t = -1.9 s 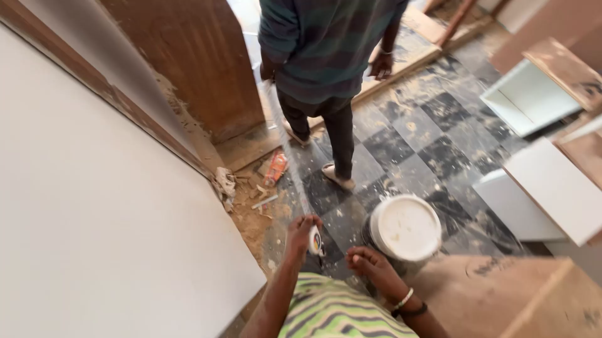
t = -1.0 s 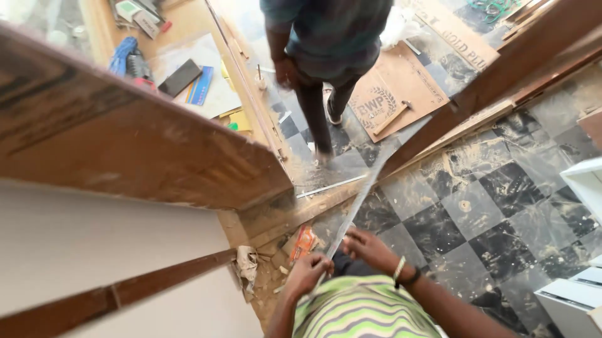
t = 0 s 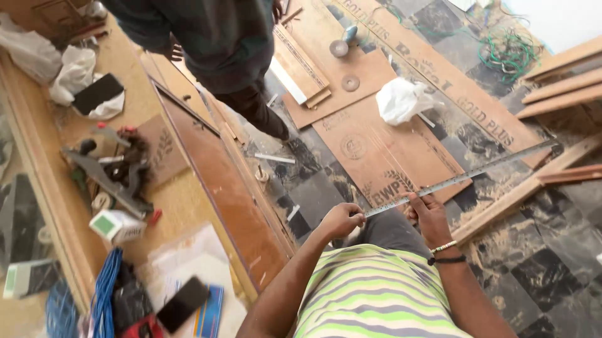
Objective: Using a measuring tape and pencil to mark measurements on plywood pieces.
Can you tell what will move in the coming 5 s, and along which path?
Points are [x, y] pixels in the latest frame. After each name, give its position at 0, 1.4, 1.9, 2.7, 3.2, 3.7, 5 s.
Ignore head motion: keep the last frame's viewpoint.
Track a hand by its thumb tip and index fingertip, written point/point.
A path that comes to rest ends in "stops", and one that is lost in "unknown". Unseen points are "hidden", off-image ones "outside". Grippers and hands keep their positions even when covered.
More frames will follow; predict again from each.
blue and white tape measure: [357, 220] [346, 44] [345, 62] [336, 54] [333, 63] [329, 62] outside
left hand: [362, 218]/[361, 219] [339, 57]/[343, 63] [347, 58]/[351, 60] [344, 60]/[349, 63] [344, 61]/[348, 63] [339, 59]/[345, 61] unknown
right hand: [413, 195]/[402, 195] [343, 46]/[347, 47] [341, 64]/[346, 66] [332, 56]/[335, 57] [330, 63]/[333, 65] [329, 60]/[331, 61] outside

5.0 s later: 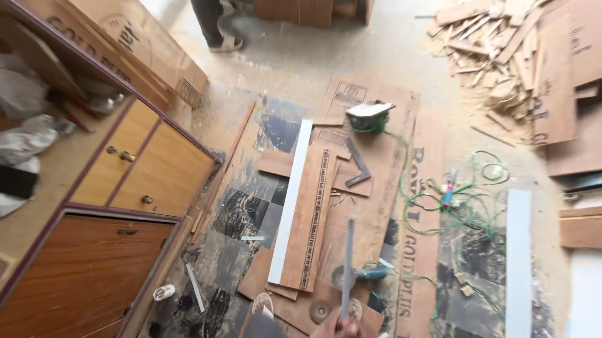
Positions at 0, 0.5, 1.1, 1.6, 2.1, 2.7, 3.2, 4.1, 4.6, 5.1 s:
blue and white tape measure: [343, 327] [390, 252] [382, 99] [394, 32] outside outside outside outside stops
right hand: [352, 305]/[347, 305] [418, 236]/[410, 236] [486, 73]/[480, 73] outside outside outside outside outside outside outside

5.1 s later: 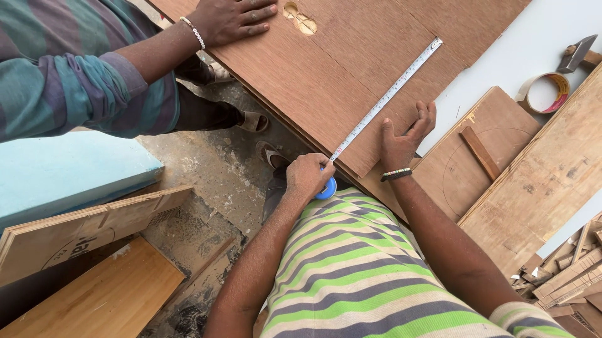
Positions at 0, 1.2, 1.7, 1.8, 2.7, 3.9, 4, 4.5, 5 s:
right hand: [388, 123]/[420, 104] [390, 125]/[415, 106] [390, 125]/[412, 108] [390, 125]/[412, 108] [389, 126]/[411, 108] [387, 125]/[413, 107] [387, 125]/[413, 107] [388, 125]/[409, 108] [388, 125]/[406, 109]

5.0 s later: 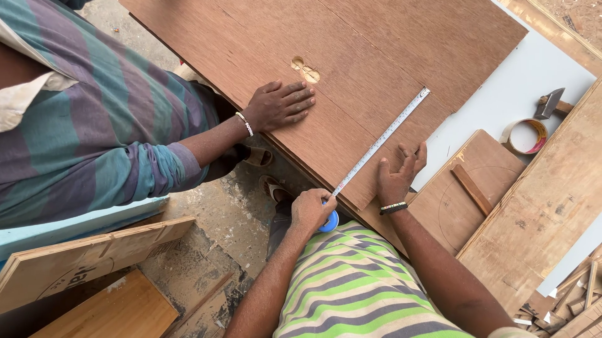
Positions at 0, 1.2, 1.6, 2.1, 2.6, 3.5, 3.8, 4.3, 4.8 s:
right hand: [385, 162]/[401, 147] [389, 162]/[404, 149] [388, 162]/[403, 149] [389, 162]/[403, 149] [387, 163]/[401, 150] [388, 161]/[406, 146] [390, 170]/[404, 148] [377, 181]/[395, 155] [376, 185]/[393, 157]

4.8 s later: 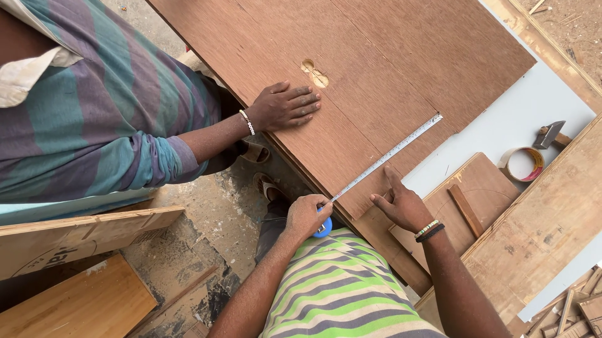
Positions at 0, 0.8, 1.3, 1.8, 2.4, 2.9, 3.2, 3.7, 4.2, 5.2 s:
blue and white tape measure: [322, 225] [320, 231] [317, 229] [314, 230] [322, 224] [300, 245] [293, 262] [301, 274] [337, 281] [395, 267]
left hand: [332, 206]/[328, 208] [328, 211]/[325, 211] [325, 209]/[321, 211] [325, 209]/[319, 212] [332, 208]/[334, 216] [317, 230]/[317, 241] [310, 245]/[310, 256] [301, 273]/[311, 260] [311, 240]/[318, 217] [319, 203]/[320, 191]
right hand: [372, 196]/[392, 169] [368, 192]/[386, 168] [399, 153]/[428, 131] [347, 151]/[359, 135] [385, 199]/[380, 189] [348, 236]/[347, 230] [313, 245]/[314, 230] [324, 256]/[313, 246] [357, 256]/[343, 251] [418, 241]/[400, 234]

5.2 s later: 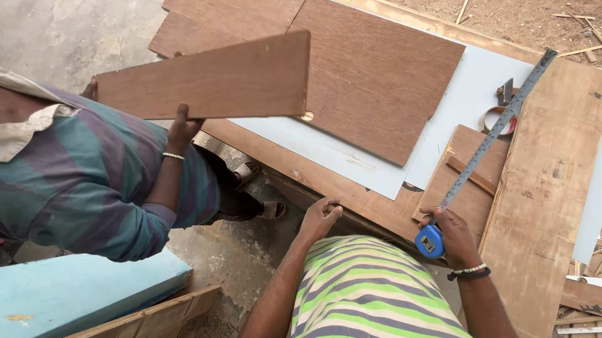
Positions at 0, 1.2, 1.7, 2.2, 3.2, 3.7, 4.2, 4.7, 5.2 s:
blue and white tape measure: [430, 241] [408, 236] [404, 247] [386, 255] [355, 251] [382, 246] [391, 262] [403, 261] [384, 235]
left hand: [340, 209]/[338, 201] [338, 207]/[334, 215] [343, 188]/[362, 188] [377, 222]/[375, 225] [366, 222]/[367, 227] [356, 209]/[358, 207] [385, 237]/[383, 229] [388, 251]/[384, 240] [400, 238]/[393, 222]
right hand: [439, 208]/[422, 211] [410, 205]/[398, 212] [402, 220]/[392, 224] [376, 233]/[372, 241] [362, 236]/[359, 237] [379, 226]/[373, 230] [380, 238]/[376, 242] [401, 237]/[395, 241] [390, 223]/[386, 225]

